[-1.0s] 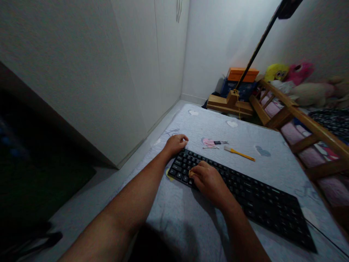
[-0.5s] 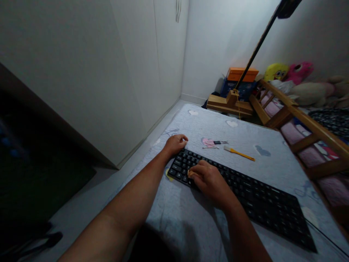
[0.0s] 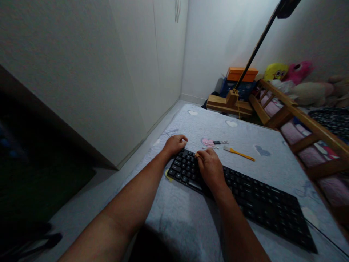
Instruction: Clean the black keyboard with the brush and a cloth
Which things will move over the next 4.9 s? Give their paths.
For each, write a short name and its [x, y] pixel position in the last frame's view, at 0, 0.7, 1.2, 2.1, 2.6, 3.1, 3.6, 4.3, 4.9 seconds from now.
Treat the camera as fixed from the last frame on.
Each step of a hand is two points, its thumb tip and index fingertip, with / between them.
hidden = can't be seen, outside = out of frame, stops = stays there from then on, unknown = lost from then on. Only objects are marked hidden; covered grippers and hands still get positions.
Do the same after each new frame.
small orange cloth: [197, 155] [191, 166] [185, 177] [189, 178] [192, 174] [189, 174] [198, 165] [204, 159] [197, 170]
right hand: [198, 156]/[195, 156] [192, 165]/[189, 166] [187, 176]/[185, 183] [191, 178]/[187, 184] [193, 174]/[190, 179] [191, 174]/[188, 179] [199, 166]/[196, 167] [206, 160]/[202, 160] [198, 170]/[195, 172]

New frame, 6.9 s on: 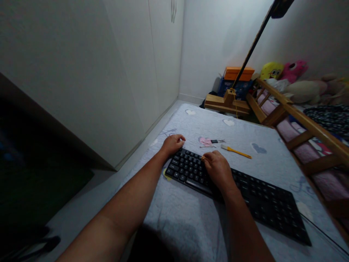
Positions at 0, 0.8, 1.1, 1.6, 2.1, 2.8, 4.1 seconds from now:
small orange cloth: [203, 158] [205, 158] [206, 159] [201, 164] [197, 165] [198, 162] [191, 169]
right hand: [204, 158]/[202, 159] [206, 159]/[203, 159] [208, 160]/[205, 160] [203, 164]/[200, 165] [199, 165]/[195, 167] [199, 163]/[196, 164] [192, 170]/[190, 174]

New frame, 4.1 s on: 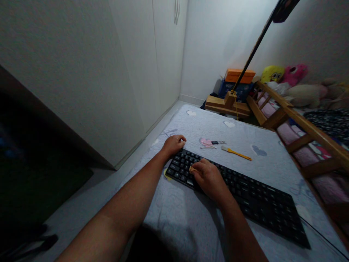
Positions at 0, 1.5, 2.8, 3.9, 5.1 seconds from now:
small orange cloth: [192, 170] [189, 178] [207, 190] [209, 185] [219, 189]
right hand: [193, 170]/[190, 174] [189, 178]/[187, 184] [209, 189]/[205, 195] [212, 185]/[206, 187] [222, 189]/[218, 194]

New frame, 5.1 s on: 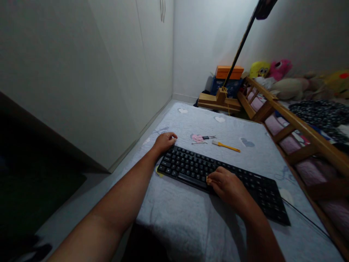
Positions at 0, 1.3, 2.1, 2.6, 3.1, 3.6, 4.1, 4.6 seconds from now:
small orange cloth: [209, 180] [213, 189] [216, 167] [215, 181] [215, 196] [218, 165] [217, 179] [218, 197]
right hand: [212, 180]/[208, 185] [217, 188]/[211, 192] [217, 167]/[213, 168] [216, 181]/[212, 185] [219, 196]/[215, 204] [220, 166]/[216, 166] [218, 180]/[214, 182] [221, 196]/[217, 204]

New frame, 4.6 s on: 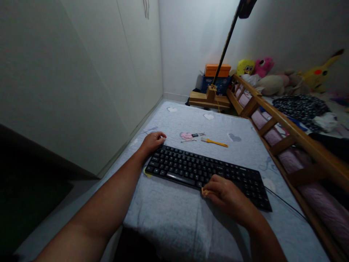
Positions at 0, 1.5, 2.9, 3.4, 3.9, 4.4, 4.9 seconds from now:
small orange cloth: [204, 192] [207, 188] [209, 188] [215, 166] [214, 172] [215, 193] [218, 163]
right hand: [207, 191]/[204, 199] [209, 188]/[205, 193] [211, 188]/[206, 191] [216, 167]/[213, 168] [215, 173]/[211, 174] [217, 194]/[214, 200] [219, 164]/[216, 166]

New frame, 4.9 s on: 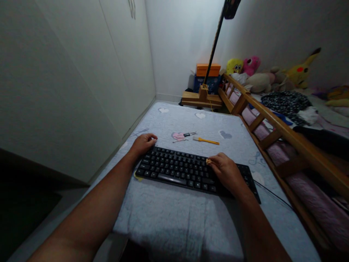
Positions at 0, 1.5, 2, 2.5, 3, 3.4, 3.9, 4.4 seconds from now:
small orange cloth: [208, 161] [211, 184] [205, 185] [213, 191] [219, 164] [219, 171] [220, 183] [223, 191]
right hand: [209, 162]/[207, 164] [214, 186]/[208, 187] [207, 186]/[201, 188] [215, 191]/[210, 194] [221, 165]/[217, 166] [220, 171]/[216, 172] [221, 183]/[216, 186] [226, 192]/[220, 194]

